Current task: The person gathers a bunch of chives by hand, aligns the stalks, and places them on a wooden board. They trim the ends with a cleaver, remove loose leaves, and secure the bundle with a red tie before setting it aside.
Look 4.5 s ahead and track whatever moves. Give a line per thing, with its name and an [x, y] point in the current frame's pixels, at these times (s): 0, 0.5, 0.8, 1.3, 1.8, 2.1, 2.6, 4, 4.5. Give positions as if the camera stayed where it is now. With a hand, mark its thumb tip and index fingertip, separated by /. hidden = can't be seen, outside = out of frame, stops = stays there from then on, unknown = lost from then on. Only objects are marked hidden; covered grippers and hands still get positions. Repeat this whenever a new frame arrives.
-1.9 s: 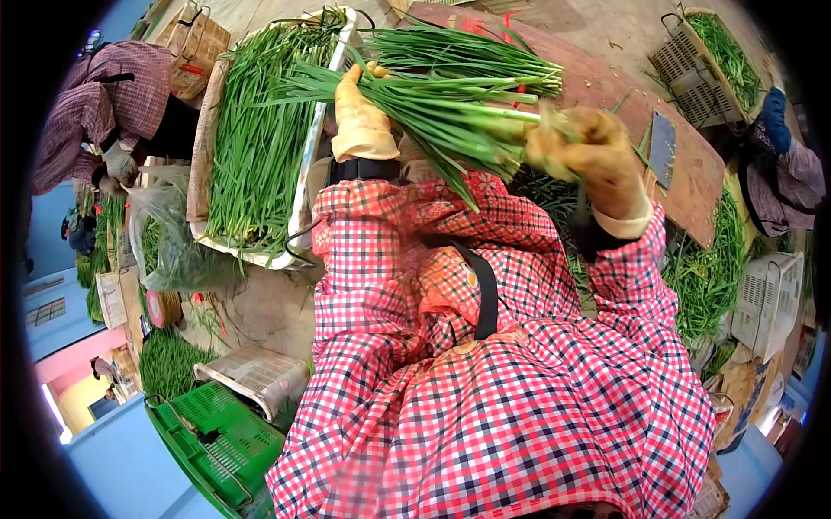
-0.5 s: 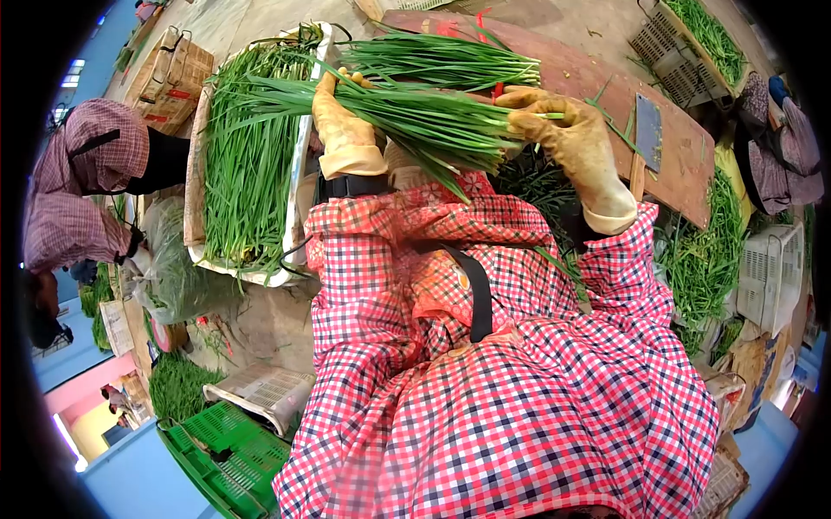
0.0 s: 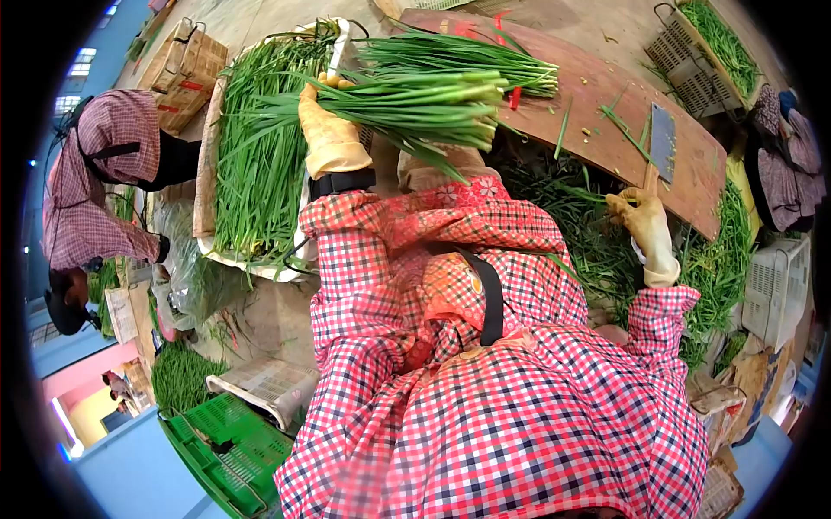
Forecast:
bunch of green chives: [390, 106] [464, 164] [446, 140] [427, 108] [427, 104] [431, 102] [442, 98] [408, 106] [385, 112]
left hand: [309, 77]/[322, 77] [423, 84]/[450, 86] [376, 82]/[397, 67] [344, 85]/[358, 82] [346, 92]/[360, 88] [343, 89]/[358, 83] [363, 76]/[377, 74] [331, 94]/[346, 89] [307, 94]/[320, 88]
right hand: [610, 188]/[614, 194] [491, 70]/[486, 59] [512, 121]/[507, 117] [548, 132]/[572, 89] [519, 122]/[552, 73] [527, 125]/[552, 79] [576, 152]/[590, 101] [474, 142]/[480, 140] [590, 209]/[594, 209]

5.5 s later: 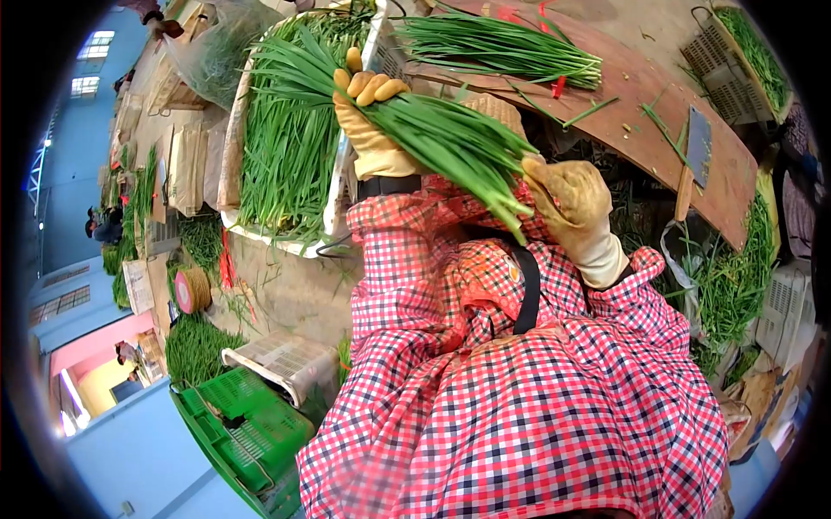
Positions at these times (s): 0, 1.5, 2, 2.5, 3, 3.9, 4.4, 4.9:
bunch of green chives: [409, 123] [408, 93] [619, 70] [619, 35] [650, 42] [673, 27] [591, 14] [333, 45]
left hand: [334, 74]/[351, 53] [327, 12]/outside outside [667, 116]/[660, 100] [663, 107]/[666, 101] [639, 91]/[639, 92] [603, 84]/[591, 75] [430, 36]/[436, 32]
right hand: [538, 182]/[537, 163] [450, 178]/[449, 146] [614, 151]/[595, 133] [628, 135]/[658, 107] [666, 87]/[676, 66] [660, 64]/[658, 48] unknown

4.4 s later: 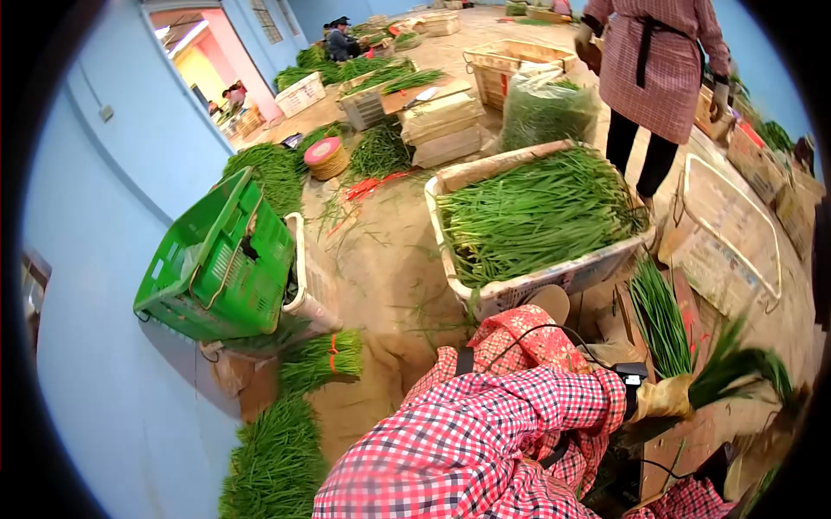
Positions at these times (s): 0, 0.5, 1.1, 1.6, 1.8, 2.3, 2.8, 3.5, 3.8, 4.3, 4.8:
bunch of green chives: [721, 370] [645, 254] [654, 268] [638, 284] [638, 279] [676, 324] [696, 324] [673, 335] [670, 347] [672, 357] [670, 356]
pile of trimmed green chives: [662, 318] [662, 318] [662, 318] [662, 318] [662, 318] [662, 318] [662, 318] [660, 343] [660, 351] stops
left hand: [686, 407]/[687, 397] [671, 309]/[672, 307] [676, 278]/[678, 270] [662, 289]/[664, 285] [662, 295]/[665, 288] [697, 340]/[701, 337] [698, 316]/[700, 310] [662, 383]/[704, 364] [661, 377]/[695, 365] [667, 379]/[693, 374] [656, 396]/[694, 370]
right hand: [776, 391]/[795, 376] [654, 383]/[683, 364] [699, 412]/[718, 404] [656, 407]/[655, 415] [665, 394]/[700, 384] [673, 391]/[692, 375] [696, 394]/[704, 381] [695, 394]/[700, 381] [690, 402]/[696, 379] [658, 424]/[658, 429] [671, 419]/[664, 425]

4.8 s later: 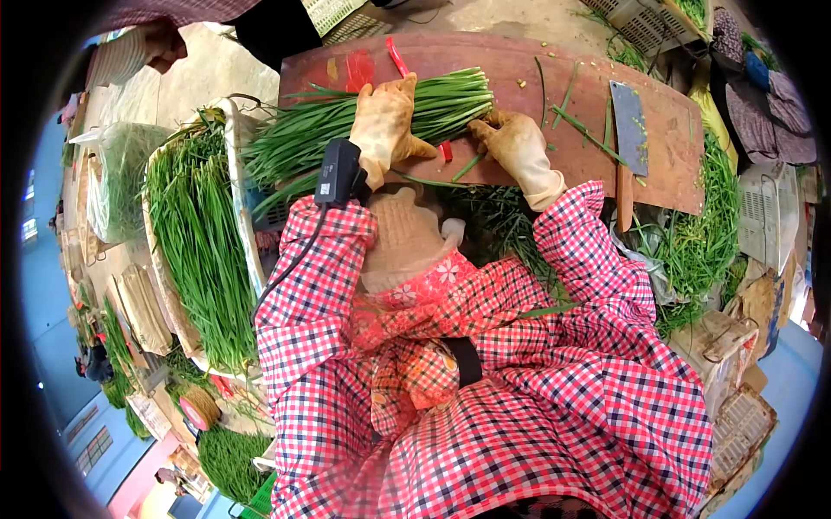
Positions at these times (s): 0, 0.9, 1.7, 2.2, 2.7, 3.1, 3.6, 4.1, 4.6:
bunch of green chives: [370, 119] [365, 122] [357, 125] [339, 134] [372, 120] [368, 120] [377, 116] stops
pile of trimmed green chives: [370, 132] [344, 140] [311, 160] [282, 183] [345, 146] [353, 136] [375, 128] stops
left hand: [428, 146]/[409, 74] [424, 143]/[406, 90] [430, 142]/[412, 97] [440, 146]/[425, 98] [442, 143]/[430, 96] [430, 136]/[419, 93] [434, 131]/[424, 83] [435, 133]/[430, 80] [440, 136]/[428, 78]
right hand: [475, 123]/[483, 129] [471, 143]/[468, 135] [322, 145]/[309, 137] [299, 164]/[301, 155] [309, 82]/[274, 52] [464, 140]/[450, 75] [452, 168]/[450, 152] [449, 179]/[448, 167] [482, 138]/[484, 130]

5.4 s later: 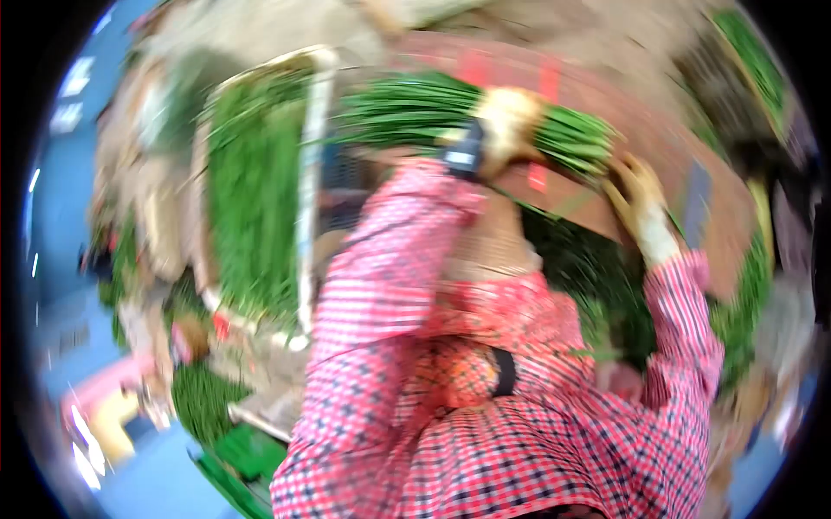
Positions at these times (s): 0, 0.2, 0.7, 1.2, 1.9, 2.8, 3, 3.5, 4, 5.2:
bunch of green chives: [480, 117] [464, 116] [450, 129] [406, 150] stops
pile of trimmed green chives: [480, 128] [462, 129] [454, 141] [410, 161] stops
bunch of untrimmed green chives: hidden hidden hidden hidden [243, 151] [233, 158] [238, 164] [241, 161] [240, 183] [263, 186]
left hand: [541, 154]/[534, 121] [534, 165]/[530, 116] [492, 168]/[493, 112] [251, 332]/[246, 322] [265, 125]/[215, 108] [250, 150]/[235, 126] [259, 153]/[248, 131] [258, 135]/[238, 122] [276, 165]/[253, 151] [310, 180]/[267, 141]
right hand: [614, 187]/[619, 171] [610, 282]/[618, 276] [497, 130]/[500, 118] [274, 231]/[265, 219] [301, 109]/[301, 102] [230, 98]/[229, 88] [215, 114]/[216, 104] [264, 132]/[254, 116] [292, 125]/[284, 129] [321, 136]/[295, 128]

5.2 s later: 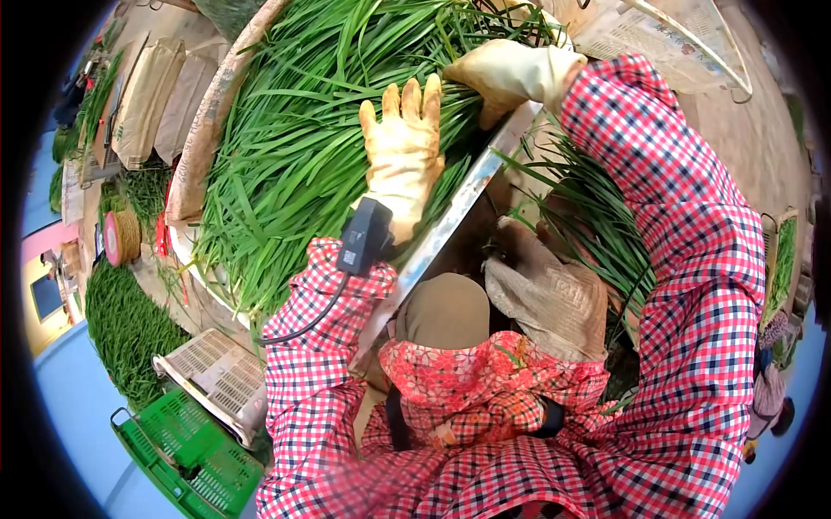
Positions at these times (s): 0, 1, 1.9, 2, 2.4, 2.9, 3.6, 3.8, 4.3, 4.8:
bunch of untrimmed green chives: [383, 123] [353, 107] [352, 209] [353, 204] [359, 207] [332, 232] [300, 413] [279, 426] [364, 461] [712, 342]
left hand: [439, 152]/[431, 75] [466, 194]/[444, 135] [415, 201]/[429, 171] [413, 206]/[431, 169] [418, 217]/[439, 180] [415, 215]/[443, 185] [309, 381]/[340, 299] [289, 407]/[307, 310] [475, 444]/[499, 348] [604, 391]/[619, 329]
right hand: [491, 117]/[458, 81] [473, 88]/[457, 76] [446, 228]/[442, 158] [457, 153]/[445, 105] [488, 72]/[487, 68] [472, 225]/[458, 199] [514, 265]/[500, 235] [503, 270]/[500, 239] [707, 322]/[696, 243] [718, 317]/[703, 294]

